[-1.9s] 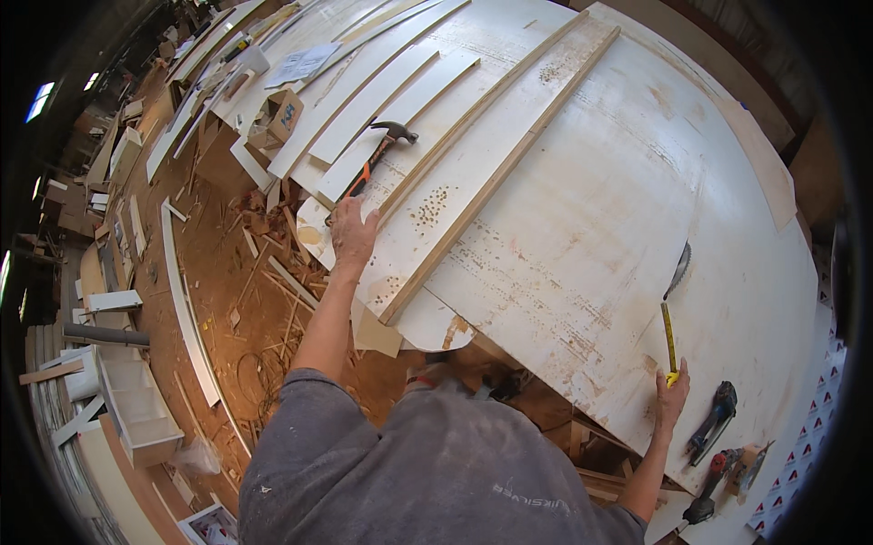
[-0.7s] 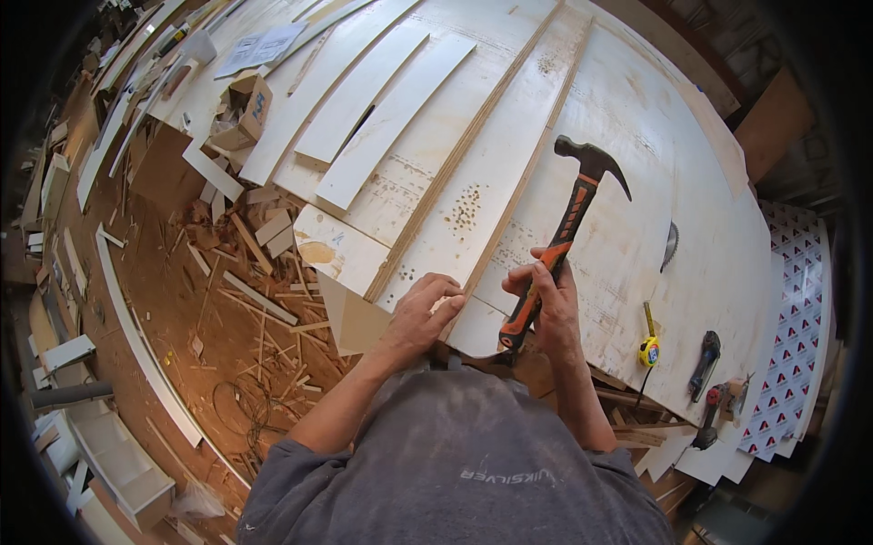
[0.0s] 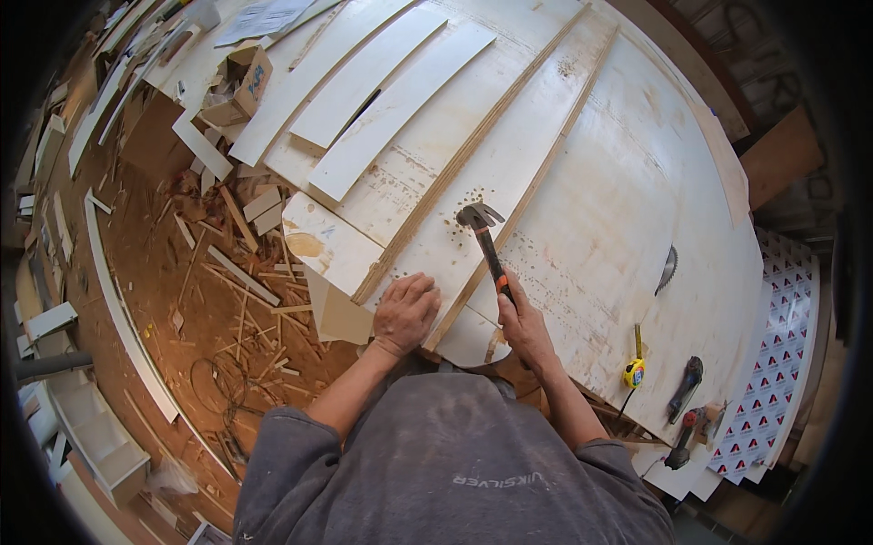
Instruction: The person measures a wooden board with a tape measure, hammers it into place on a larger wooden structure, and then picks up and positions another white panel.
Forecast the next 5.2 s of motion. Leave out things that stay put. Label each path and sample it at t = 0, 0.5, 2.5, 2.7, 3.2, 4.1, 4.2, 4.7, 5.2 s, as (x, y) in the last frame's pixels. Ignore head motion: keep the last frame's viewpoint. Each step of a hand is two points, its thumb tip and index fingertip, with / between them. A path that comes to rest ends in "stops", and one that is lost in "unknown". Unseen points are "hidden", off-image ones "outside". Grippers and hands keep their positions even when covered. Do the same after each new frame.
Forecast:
claw hammer with black and orange handle: (494, 264) (514, 254) (576, 93) (485, 105) (429, 127) stops
yellow tape measure: (634, 372) (634, 372) (634, 372) (634, 372) (634, 372) (633, 363) (636, 349) (380, 160) (350, 140)
blue and black nail gun: (685, 387) (685, 387) (685, 387) (685, 387) (685, 387) (685, 377) (685, 376) (675, 341) (458, 168)
long white guide board with wooden rails: (502, 161) (500, 156) (530, 124) (541, 128) (530, 139) stops
left hand: (437, 300)/(436, 291) (437, 299)/(434, 292) (512, 225)/(517, 191) (512, 227)/(514, 191) (514, 223)/(524, 188) (618, 372)/(637, 350) (623, 360)/(640, 332) (406, 157)/(369, 146) (362, 145)/(338, 127)
right hand: (503, 298)/(508, 269) (508, 296)/(516, 265) (574, 106)/(582, 95) (473, 109)/(478, 104) (630, 369)/(632, 361) (665, 383)/(684, 375) (666, 383)/(684, 375) (684, 356)/(686, 338) (481, 174)/(470, 157)

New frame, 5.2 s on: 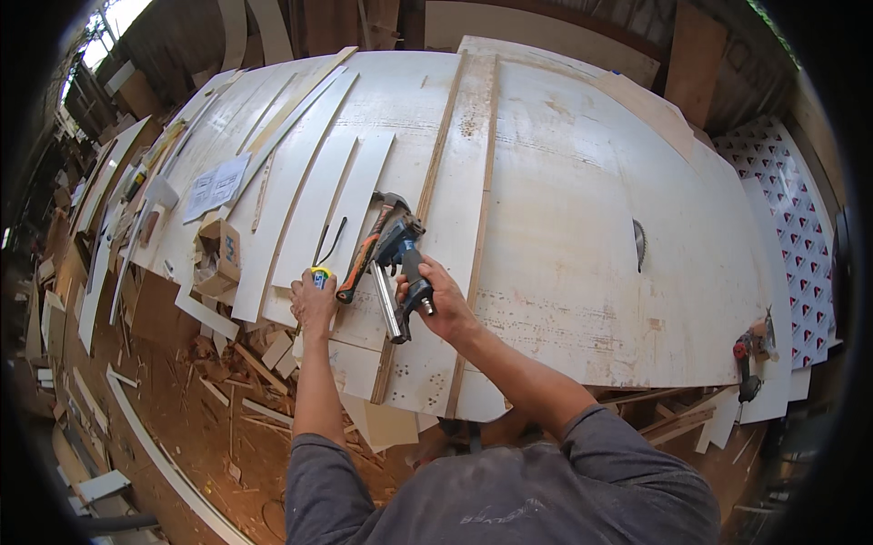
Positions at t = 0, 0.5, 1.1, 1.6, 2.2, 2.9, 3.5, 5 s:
blue and black nail gun: (402, 270) (390, 289) (375, 304) (375, 304) (375, 304) (375, 304) hidden hidden
left hand: (331, 278)/(307, 271) (330, 314)/(316, 297) (533, 348)/(529, 321) (655, 444)/(665, 433) (629, 501)/(634, 498) (578, 496)/(574, 489) (654, 461)/(651, 455) (650, 466)/(644, 465)
right hand: (423, 265)/(412, 255) (390, 323)/(396, 317) (591, 449)/(590, 440) (580, 539)/(574, 541) outside/(476, 544) outside outside outside

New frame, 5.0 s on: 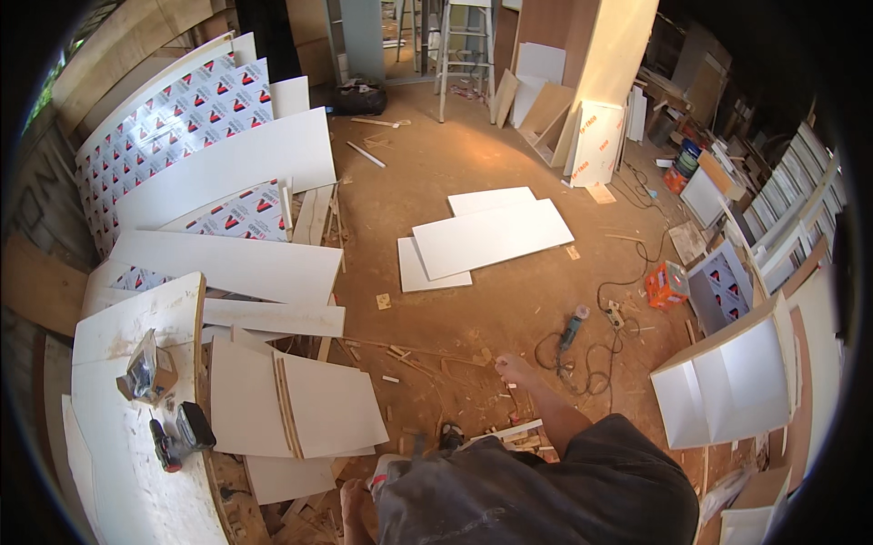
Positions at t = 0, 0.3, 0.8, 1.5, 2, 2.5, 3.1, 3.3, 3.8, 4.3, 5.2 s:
white rectangular panel: (334, 406) (334, 406) (334, 406) (332, 406) (335, 409) (342, 407) (348, 403) (349, 400) (346, 401) (350, 398) (369, 391)
white rectangular panel: (289, 406) (289, 406) (289, 406) (289, 406) (289, 406) (289, 406) (289, 406) (289, 406) (300, 408) (307, 404) (316, 393)
white rectangular panel: (281, 407) (281, 407) (281, 407) (281, 407) (281, 407) (281, 407) (281, 407) (281, 407) (281, 407) (281, 407) (297, 392)
left hand: (361, 481)/(363, 485) (358, 478)/(357, 476) (337, 528)/(339, 530) outside (398, 541)/(404, 543) (396, 537)/(403, 539) (389, 530)/(394, 533) (388, 528)/(393, 531) (396, 527)/(402, 531) (383, 519)/(389, 523) (310, 428)/(299, 427)
right hand: (498, 368)/(501, 372) (497, 404)/(499, 406) (443, 433)/(446, 432) (318, 420)/(308, 415) (313, 407)/(300, 408) (323, 405)/(308, 407) (332, 406)/(317, 404) (332, 406)/(319, 405) (310, 413)/(295, 413) (320, 409)/(307, 412) (341, 405)/(324, 407)

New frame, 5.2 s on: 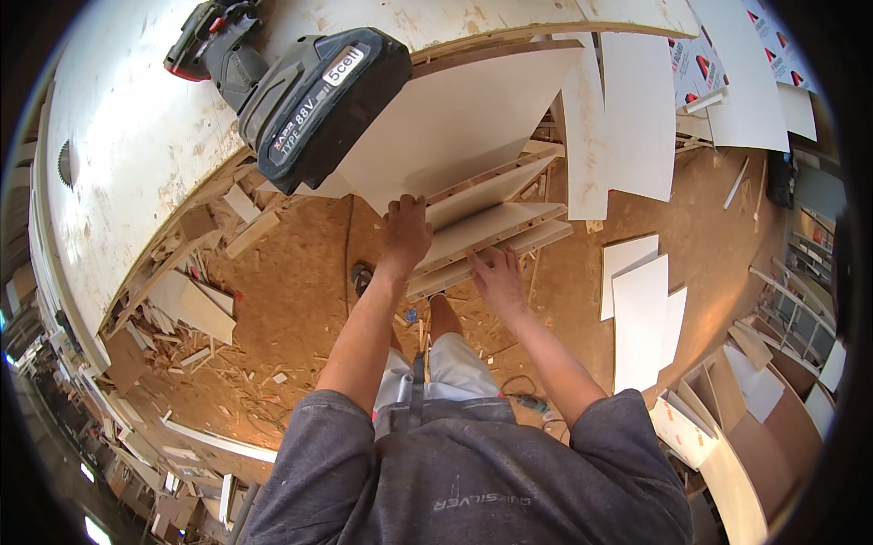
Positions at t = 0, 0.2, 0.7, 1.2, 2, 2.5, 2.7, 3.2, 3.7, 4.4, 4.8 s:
white rectangular panel: (494, 259) (497, 259) (505, 267) (488, 259) (449, 274) (168, 362) (108, 340) (114, 316) (111, 306) (51, 254) (26, 269)
white rectangular panel: (491, 232) (496, 234) (499, 247) (476, 225) (434, 221) hidden hidden hidden hidden hidden hidden
white rectangular panel: (484, 188) (493, 211) (494, 223) (456, 180) (456, 180) hidden hidden hidden hidden hidden hidden
left hand: (427, 223)/(421, 199) (434, 244)/(432, 232) (445, 267)/(438, 258) (390, 245)/(383, 219) (317, 371)/(313, 359) (233, 379)/(248, 367) (173, 384)/(190, 365) (142, 366)/(146, 359) (130, 362)/(137, 355) (37, 379)/(33, 353) (78, 325)/(86, 309)
right hand: (479, 273)/(471, 249) (481, 275)/(471, 250) (486, 287)/(478, 264) (479, 279)/(474, 253) (440, 292)/(443, 279) (110, 479)/(97, 430) (72, 368)/(73, 336) (109, 251)/(122, 247) (109, 233)/(123, 208) (49, 262)/(48, 235) unknown

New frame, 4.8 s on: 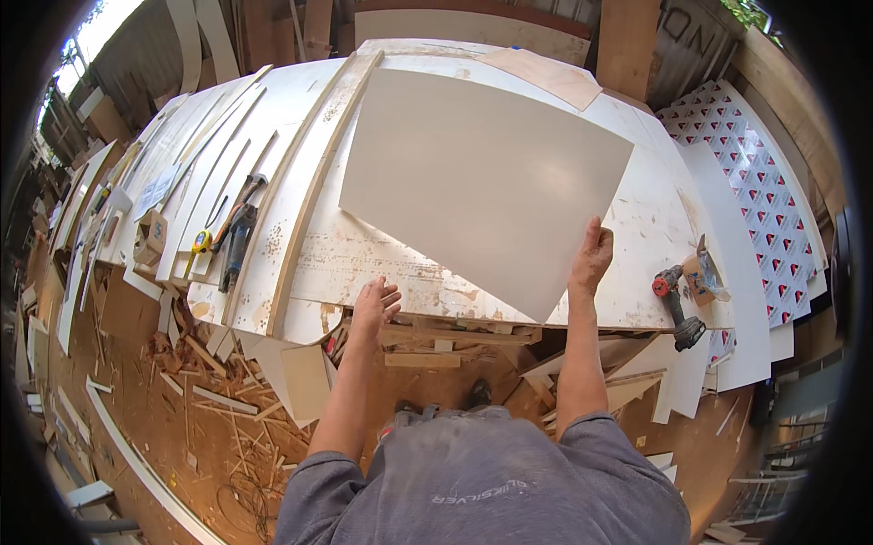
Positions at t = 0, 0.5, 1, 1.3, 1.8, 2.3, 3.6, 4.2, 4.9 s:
white rectangular panel: (484, 184) (511, 204) (485, 242) (427, 282) (401, 289) (410, 288) (440, 278) (404, 286) (409, 285)
left hand: (381, 279)/(384, 279) (423, 257)/(428, 264) (410, 308)/(411, 309) (386, 350)/(385, 354) (380, 354)/(379, 359) (376, 354)/(376, 356) (419, 344)/(425, 344) (407, 350)/(409, 355) (395, 348)/(405, 354)
right hand: (596, 218)/(588, 236) (621, 251)/(609, 267) (607, 270)/(596, 288) (560, 279)/(550, 294) (529, 286)/(534, 291) (530, 300)/(532, 286) (574, 257)/(552, 261) (522, 261)/(525, 259) (518, 280)/(526, 265)

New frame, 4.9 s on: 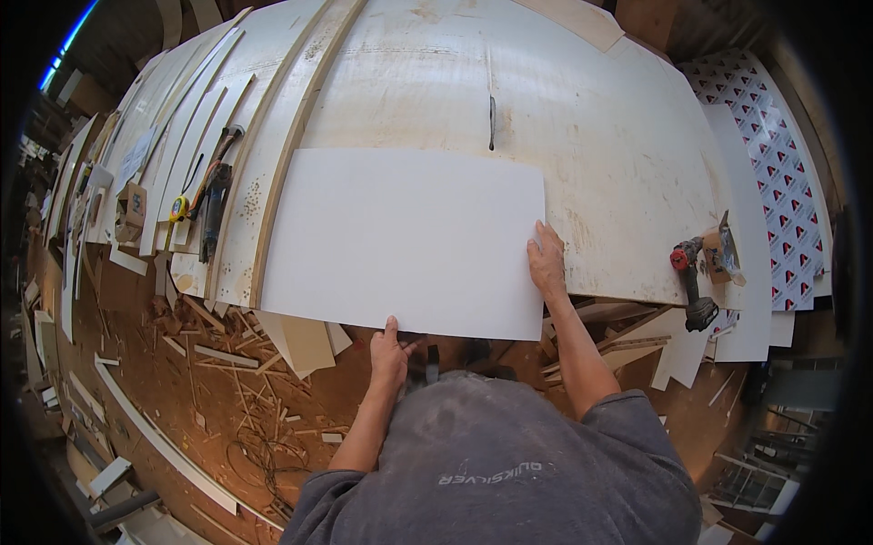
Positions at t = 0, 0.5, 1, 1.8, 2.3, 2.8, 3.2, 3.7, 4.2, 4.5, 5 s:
white rectangular panel: (406, 241) (406, 244) (397, 240) (414, 239) (422, 239) (421, 236) (407, 243) (397, 245) (407, 227) (405, 226) (417, 200)
left hand: (391, 315)/(402, 318) (381, 340)/(363, 320) (370, 331)/(366, 280) (357, 327)/(351, 275) (351, 326)/(344, 275) (366, 325)/(353, 269) (372, 327)/(354, 273) (373, 327)/(353, 273) (379, 300)/(357, 245) (380, 301)/(355, 247) (378, 279)/(357, 223)
right hand: (531, 240)/(540, 222) (535, 275)/(545, 252) (543, 302)/(549, 289) (560, 330)/(557, 322) (594, 303)/(589, 297) (582, 289)/(581, 283) (534, 348)/(544, 323) (536, 339)/(537, 320) (538, 314)/(540, 294) (536, 316)/(538, 296) (538, 291)/(540, 271)

